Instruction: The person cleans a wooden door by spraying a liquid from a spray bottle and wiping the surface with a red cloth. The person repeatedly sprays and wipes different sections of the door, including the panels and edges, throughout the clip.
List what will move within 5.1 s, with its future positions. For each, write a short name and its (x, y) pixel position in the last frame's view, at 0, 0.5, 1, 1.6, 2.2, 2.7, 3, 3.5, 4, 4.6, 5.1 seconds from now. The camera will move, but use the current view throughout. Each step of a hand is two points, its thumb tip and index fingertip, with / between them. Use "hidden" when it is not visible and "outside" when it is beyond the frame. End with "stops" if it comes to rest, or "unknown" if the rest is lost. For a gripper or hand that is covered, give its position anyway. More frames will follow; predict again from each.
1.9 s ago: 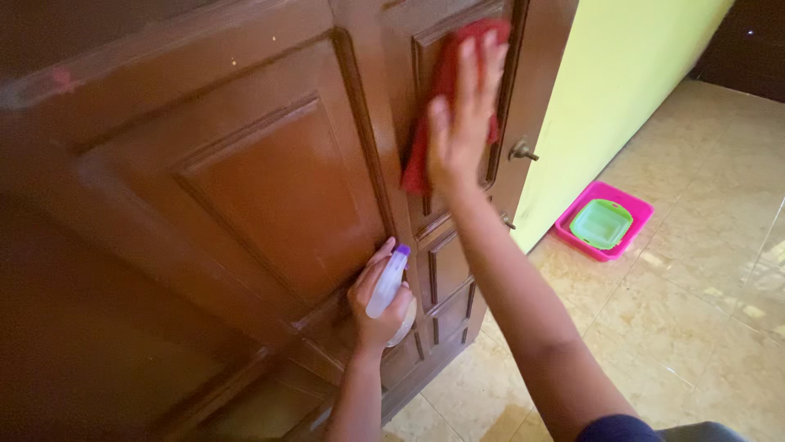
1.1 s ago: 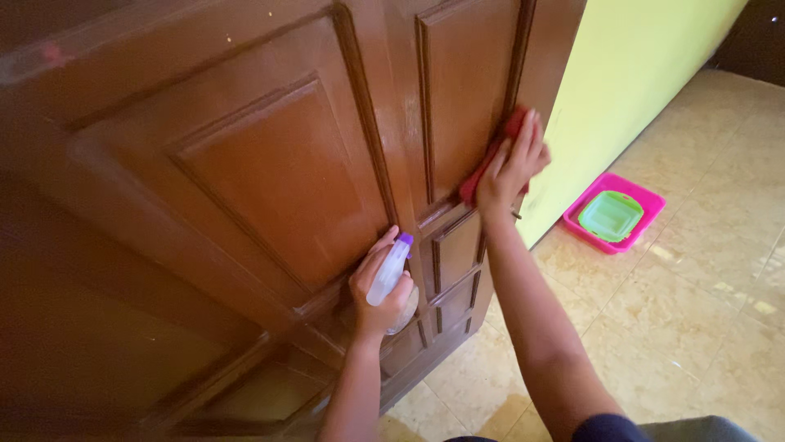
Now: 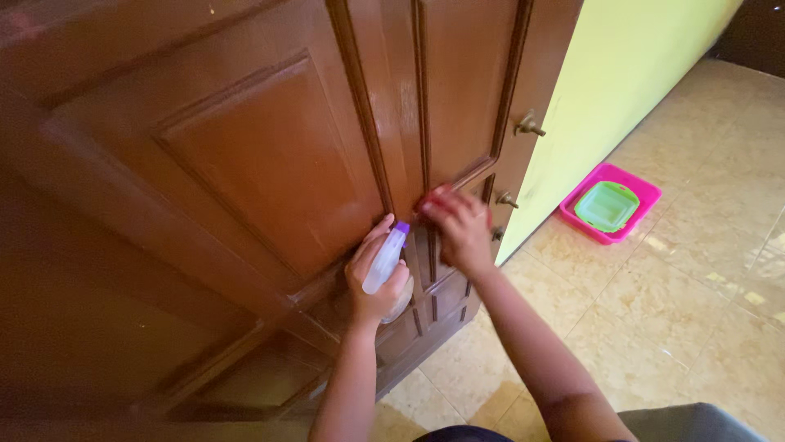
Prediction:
red cloth: (437, 215) (457, 212) (408, 220) (379, 217) (319, 249) (250, 288) (203, 221) (297, 331) (327, 323) (309, 337) (170, 433)
clear spray bottle with purple nozzle: (390, 275) (408, 260) (374, 292) (348, 313) (296, 352) (252, 385) (253, 391) (303, 414) (362, 382) (359, 345) (292, 339)
left hand: (395, 262)/(396, 232) (413, 249)/(412, 218) (375, 278)/(364, 254) (349, 295)/(336, 282) (299, 343)/(282, 319) (256, 371)/(231, 353) (260, 378)/(238, 363) (307, 409)/(296, 363) (352, 358)/(343, 326) (421, 373)/(318, 341) (201, 425)/outside
right hand: (446, 222)/(431, 207) (463, 211)/(449, 190) (389, 243)/(384, 223) (363, 241)/(341, 233) (311, 277)/(283, 274) (245, 318)/(201, 324) (190, 253)/(134, 247) (298, 324)/(294, 296) (346, 307)/(330, 280) (359, 361)/(336, 297) (279, 352)/(237, 310)

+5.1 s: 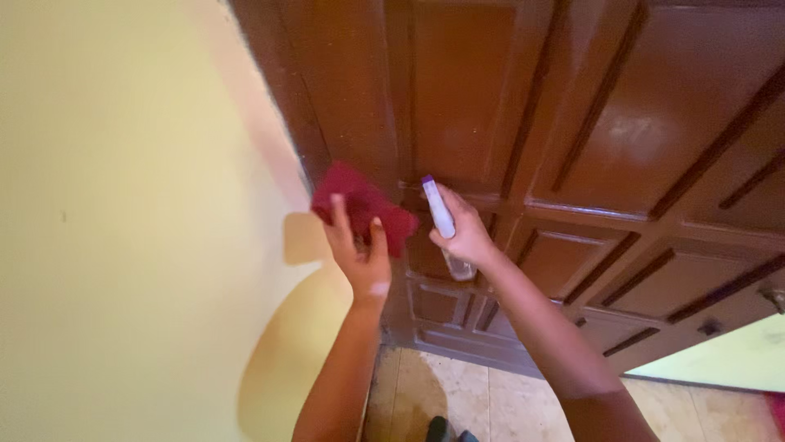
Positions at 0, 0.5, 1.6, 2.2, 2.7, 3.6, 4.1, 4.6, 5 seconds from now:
red cloth: (363, 210) (353, 77) (364, 117) (361, 140) (368, 175) (341, 178) (379, 197) (326, 173) (311, 153)
clear spray bottle with purple nozzle: (449, 231) (432, 228) stops
left hand: (375, 223)/(335, 198) (373, 109)/(350, 74) (383, 136)/(368, 109) (381, 158)/(366, 133) (381, 188)/(373, 168) (360, 192)/(344, 170) (390, 212)/(387, 191) (351, 188)/(326, 168) (338, 170)/(311, 150)
right hand: (434, 231)/(435, 182) (411, 221)/(420, 182) (404, 220)/(414, 186) (409, 219)/(414, 187) (415, 222)/(411, 193) (410, 221)/(412, 190) (410, 219)/(416, 186) (411, 221)/(413, 192) (411, 222)/(412, 195)

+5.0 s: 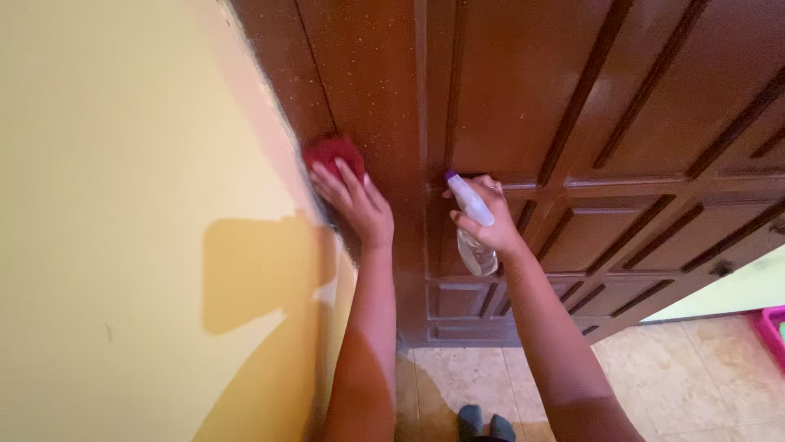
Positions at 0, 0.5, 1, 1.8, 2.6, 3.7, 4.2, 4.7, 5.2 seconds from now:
red cloth: (335, 161) (397, 169) (399, 170) (380, 148) (402, 182) (383, 178) (341, 165) (388, 170) (396, 183)
left hand: (365, 175)/(336, 158) (412, 182)/(406, 161) (412, 183)/(411, 159) (400, 165)/(385, 142) (415, 197)/(414, 172) (402, 193)/(389, 169) (369, 179)/(343, 158) (397, 185)/(395, 165) (407, 201)/(404, 178)

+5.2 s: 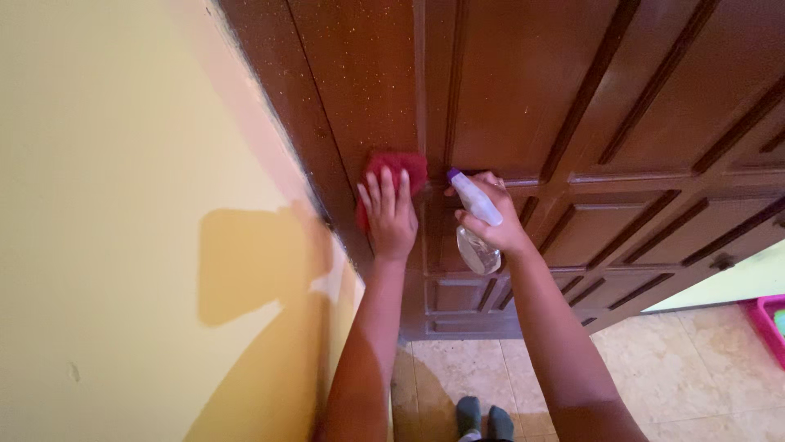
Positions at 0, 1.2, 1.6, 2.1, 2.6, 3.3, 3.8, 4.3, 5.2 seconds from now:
red cloth: (394, 178) (358, 222) (395, 196) (396, 183) (397, 185) (417, 225) (413, 201) (420, 175) (425, 131)
clear spray bottle with purple nozzle: (476, 222) (477, 223) (477, 223) (476, 222) (477, 222) (475, 221) (479, 223) (484, 227) (522, 232)
left hand: (405, 196)/(402, 173) (381, 230)/(359, 212) (410, 215)/(406, 191) (407, 210)/(408, 187) (418, 210)/(412, 191) (423, 241)/(429, 223) (422, 220)/(427, 201) (429, 198)/(434, 177) (436, 151)/(440, 121)
right hand: (459, 219)/(455, 188) (460, 218)/(456, 189) (460, 220)/(456, 191) (459, 220)/(454, 189) (460, 221)/(454, 190) (459, 219)/(454, 192) (459, 222)/(456, 192) (464, 221)/(461, 192) (525, 216)/(518, 173)

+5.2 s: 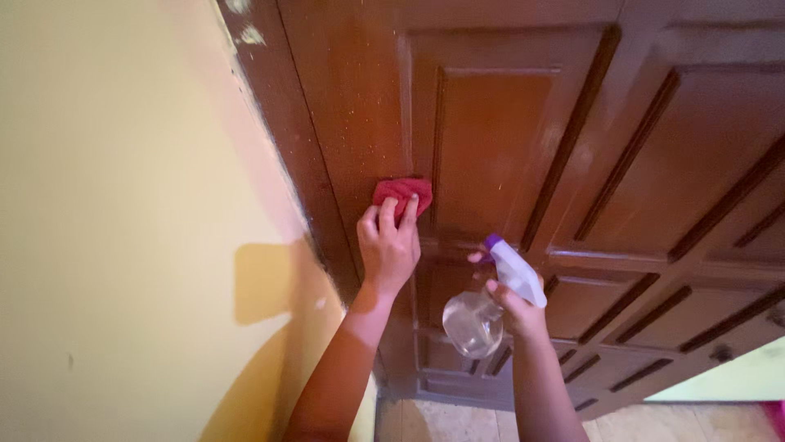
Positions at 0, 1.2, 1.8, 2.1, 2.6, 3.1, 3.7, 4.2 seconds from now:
red cloth: (402, 198) (407, 159) (410, 239) (453, 250) (461, 288) (460, 292) (451, 180) (470, 172)
clear spray bottle with purple nozzle: (488, 301) (495, 307) (505, 313) (511, 317) (537, 329) (529, 330) (540, 298) (544, 307)
left hand: (413, 216)/(416, 190) (419, 194)/(424, 162) (420, 268)/(420, 242) (459, 276)/(462, 251) (455, 271)/(456, 252) (455, 278)/(458, 260) (468, 201)/(473, 181) (476, 192)/(490, 170)
right hand: (491, 286)/(490, 243) (497, 299)/(497, 255) (503, 304)/(496, 268) (508, 307)/(506, 269) (534, 322)/(520, 285) (527, 323)/(512, 292) (548, 286)/(544, 246) (550, 291)/(545, 256)

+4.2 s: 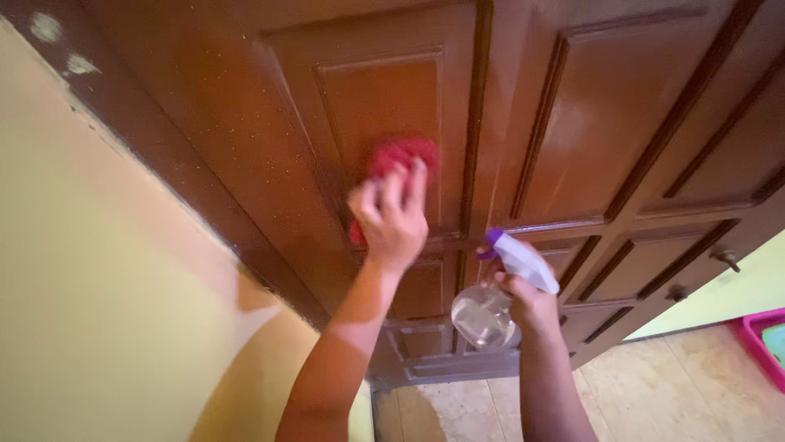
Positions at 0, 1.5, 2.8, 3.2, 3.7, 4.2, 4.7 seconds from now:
red cloth: (399, 169) (373, 146) (422, 252) (393, 272) (398, 268) (394, 281) (393, 272)
clear spray bottle with purple nozzle: (498, 293) (481, 300) (490, 311) (483, 316) (481, 326) (414, 323) (391, 309)
left hand: (409, 189)/(418, 164) (386, 177)/(397, 151) (424, 277)/(433, 257) (406, 290)/(407, 269) (410, 287)/(410, 264) (383, 303)/(389, 282) (411, 307)/(401, 276)
right hand: (501, 277)/(493, 241) (483, 285)/(475, 255) (494, 300)/(489, 266) (484, 303)/(484, 274) (489, 313)/(484, 276) (412, 302)/(415, 275) (381, 329)/(389, 274)

